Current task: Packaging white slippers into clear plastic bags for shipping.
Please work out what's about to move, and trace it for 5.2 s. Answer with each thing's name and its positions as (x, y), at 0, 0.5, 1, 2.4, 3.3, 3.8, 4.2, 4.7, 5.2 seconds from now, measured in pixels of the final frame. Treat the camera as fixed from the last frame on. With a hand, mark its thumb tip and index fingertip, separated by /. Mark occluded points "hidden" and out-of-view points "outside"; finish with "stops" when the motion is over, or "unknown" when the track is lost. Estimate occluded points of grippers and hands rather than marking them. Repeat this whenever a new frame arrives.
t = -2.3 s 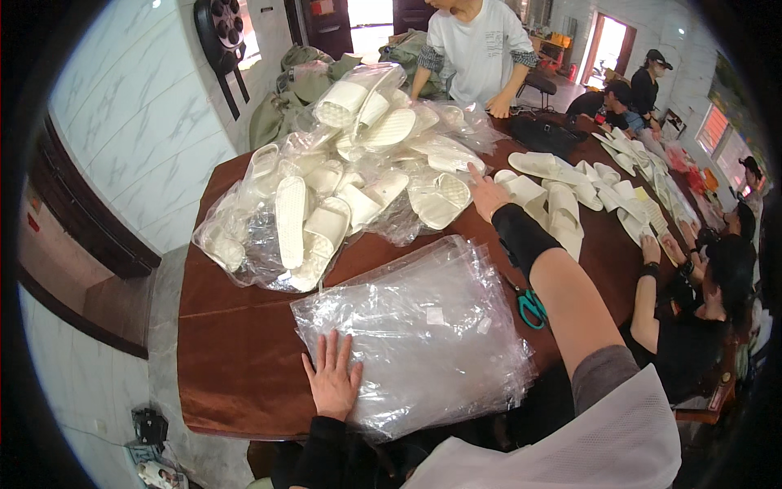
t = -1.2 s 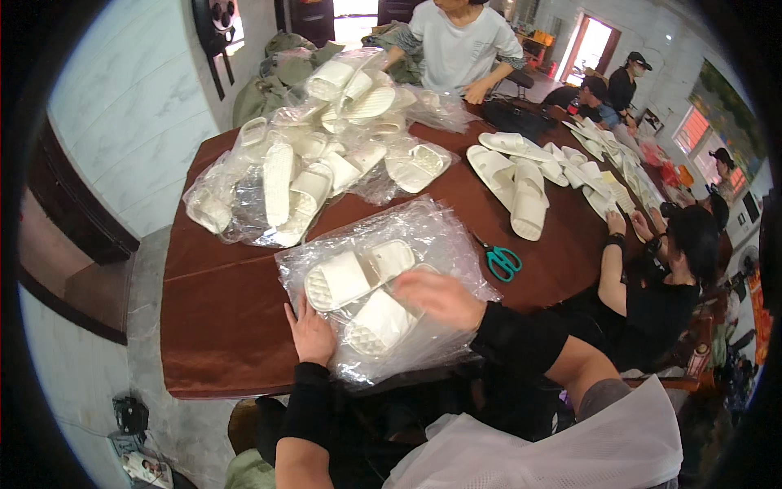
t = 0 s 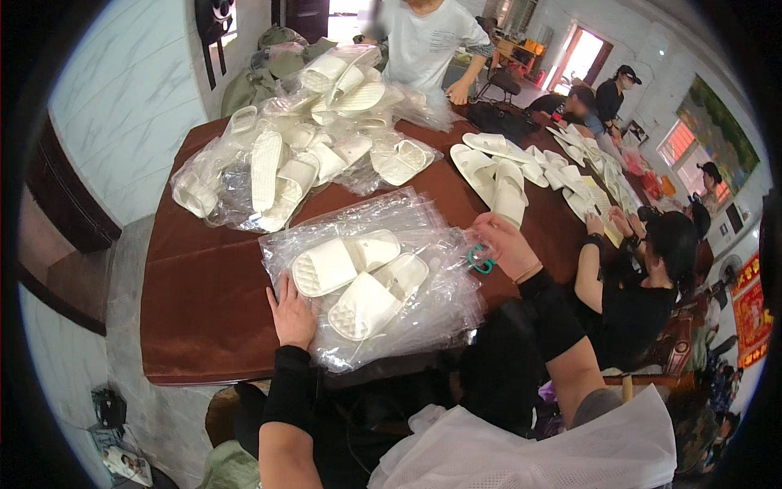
pair of white slippers: (359, 282) (359, 282) (361, 283) (344, 280) (520, 170) (502, 176) stops
pair of white slippers: (280, 181) (280, 181) (280, 181) (280, 181) (280, 181) (280, 181) (280, 181) (278, 140) (387, 231)
clear plastic bag: (274, 187) (274, 187) (274, 187) (274, 187) (274, 187) (274, 187) (274, 180) (268, 129) (359, 173)
left hand: (320, 297)/(303, 271) (318, 298)/(302, 272) (321, 297)/(307, 270) (290, 301)/(282, 277) (329, 297)/(314, 275) (322, 301)/(307, 279) (253, 222)/(237, 220) (235, 129)/(238, 132) (327, 74)/(337, 83)
right hand: (481, 233)/(478, 232) (445, 247)/(429, 236) (399, 252)/(404, 245) (392, 251)/(395, 246) (564, 162)/(568, 157) (426, 285)/(413, 259) (423, 284)/(411, 259) (426, 282)/(415, 255) (425, 286)/(414, 262)

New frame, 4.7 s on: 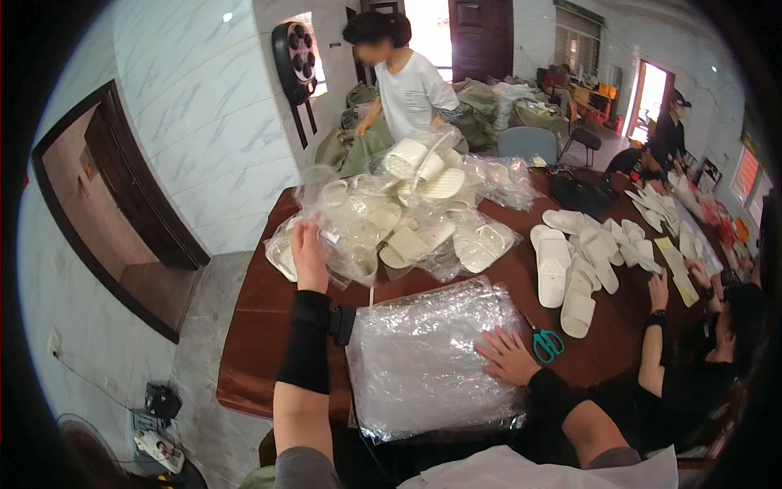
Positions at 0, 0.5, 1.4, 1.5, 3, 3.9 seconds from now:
pair of white slippers: (354, 242) (433, 342) (488, 361) (490, 367) (441, 369) (562, 307)
clear plastic bag: (346, 229) (424, 291) (498, 352) (501, 355) (433, 364) (453, 356)
left hand: (315, 229)/(318, 231) (389, 207)/(400, 212) (481, 382)/(482, 378) (480, 377)/(480, 373) (390, 344)/(388, 326) (398, 376)/(388, 354)
right hand: (484, 371)/(477, 346) (483, 374)/(476, 352) (482, 375)/(478, 352) (482, 374)/(479, 351) (479, 372)/(468, 355) (540, 323)/(537, 319)

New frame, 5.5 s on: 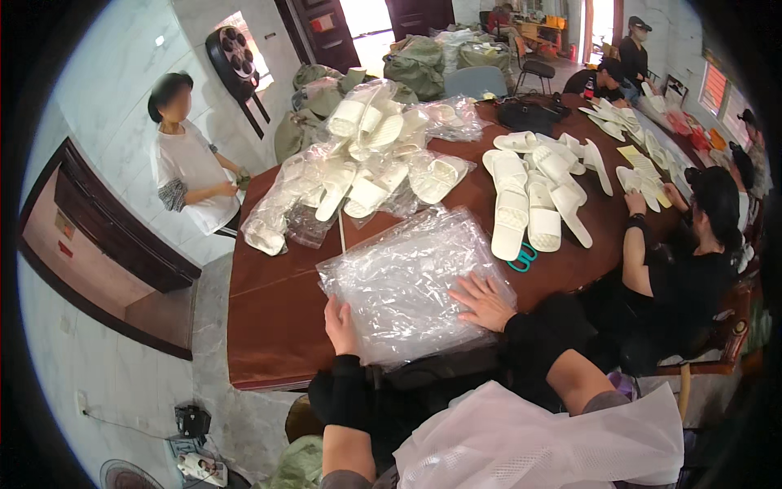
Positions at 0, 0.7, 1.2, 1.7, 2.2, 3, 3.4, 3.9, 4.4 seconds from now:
pair of white slippers: (359, 115) (359, 115) (359, 115) (359, 115) (355, 128) (367, 177) (382, 199) (381, 271) (376, 277)
clear plastic bag: (362, 110) (362, 110) (362, 110) (362, 110) (355, 122) (361, 169) (375, 181) (360, 282) (348, 290)
left hand: (348, 303)/(337, 293) (372, 287)/(358, 265) (390, 307)/(372, 288) (388, 304)/(370, 286) (389, 304)/(371, 286) (388, 308)/(369, 290) (388, 309)/(371, 291) (390, 311)/(374, 288) (386, 314)/(370, 294)

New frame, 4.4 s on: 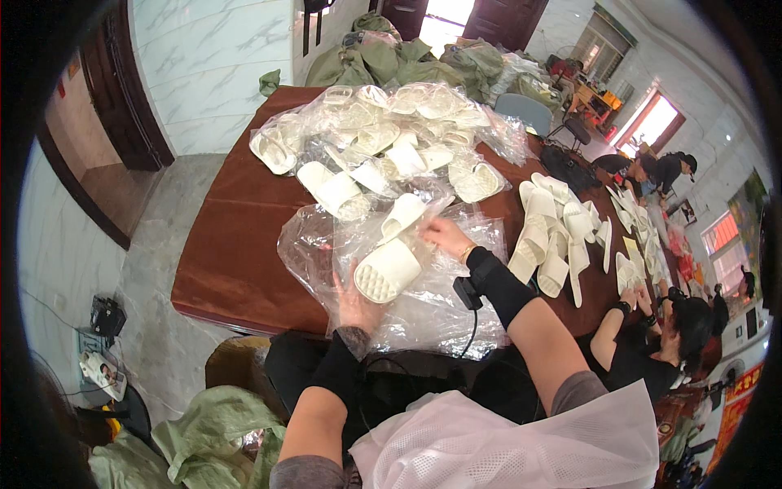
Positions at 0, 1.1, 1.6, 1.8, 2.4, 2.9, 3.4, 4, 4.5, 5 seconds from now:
pair of white slippers: (391, 251) (403, 229) (439, 201) stops
clear plastic bag: (360, 251) (371, 224) (593, 152) (551, 185) (527, 232) (566, 258) (461, 262) (454, 276) (446, 274) (437, 277)
left hand: (391, 295)/(383, 266) (384, 290)/(373, 263) (395, 291)/(383, 263) (392, 293)/(381, 263) (404, 291)/(391, 258) (379, 291)/(374, 263) (379, 290)/(375, 266) (391, 281)/(394, 267) (379, 292)/(381, 291) (360, 279)/(365, 285)
right hand: (423, 233)/(421, 233) (361, 278)/(348, 257) (648, 185)/(646, 168) (562, 281)/(554, 263) (514, 273)/(518, 259) (486, 298)/(483, 282) (489, 331)/(492, 332) (543, 310)/(540, 293) (465, 333)/(463, 308) (538, 299)/(525, 288)

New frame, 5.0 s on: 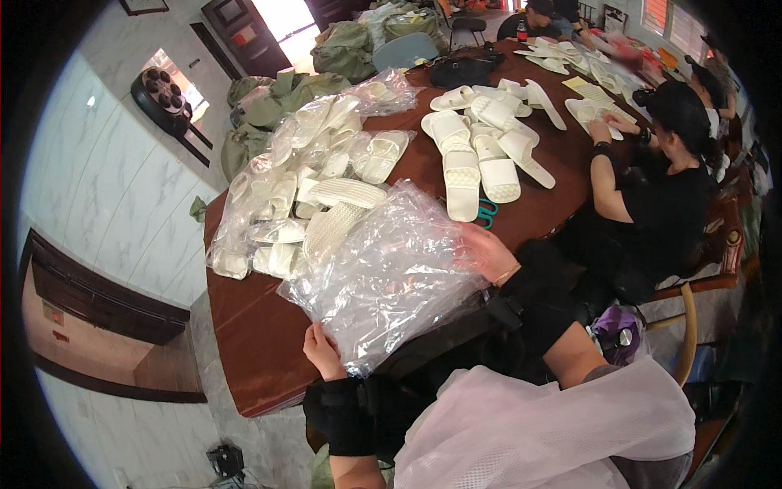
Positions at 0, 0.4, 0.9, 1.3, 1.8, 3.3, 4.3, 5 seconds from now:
pair of white slippers: (277, 256) (277, 256) (277, 256) (277, 256) (277, 256) (288, 222) (358, 286) (369, 284)
clear plastic bag: (279, 251) (279, 251) (279, 251) (279, 251) (279, 251) (284, 207) (367, 276) (380, 273)
left hand: (319, 321)/(328, 321) (322, 324)/(313, 319) (359, 309)/(337, 291) (360, 308)/(338, 293) (361, 303)/(339, 288) (355, 308)/(333, 295) (360, 318)/(347, 305) (362, 321)/(339, 299)
right hand: (474, 226)/(457, 225) (463, 228)/(457, 212) (402, 274)/(391, 245) (386, 216)/(382, 205) (355, 197)/(349, 190) (270, 185)/(271, 182) (411, 209)/(411, 212) (429, 203)/(419, 207)

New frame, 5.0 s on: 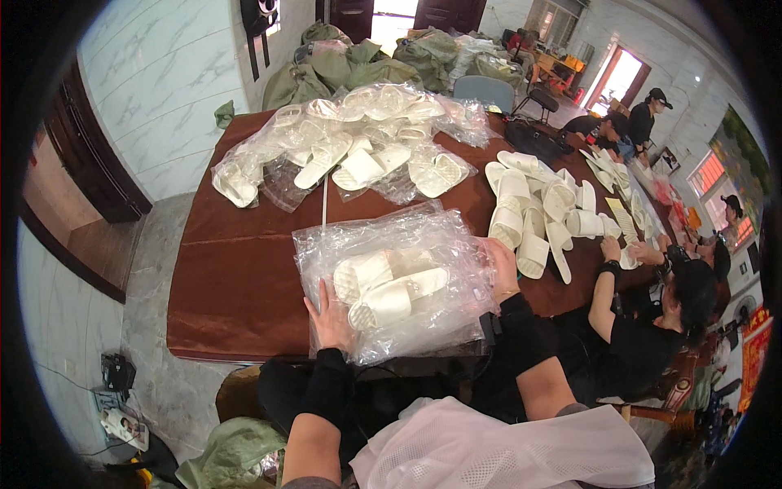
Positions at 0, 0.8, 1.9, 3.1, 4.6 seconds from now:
pair of white slippers: (387, 285) (387, 285) (383, 287) (424, 281) (565, 162)
left hand: (359, 319)/(347, 286) (363, 319)/(350, 291) (357, 315)/(347, 284) (345, 311)/(333, 288) (352, 311)/(327, 295)
right hand: (486, 244)/(474, 243) (464, 270)/(456, 262) (415, 296)/(407, 284) (442, 289)/(435, 272) (532, 169)/(535, 157)

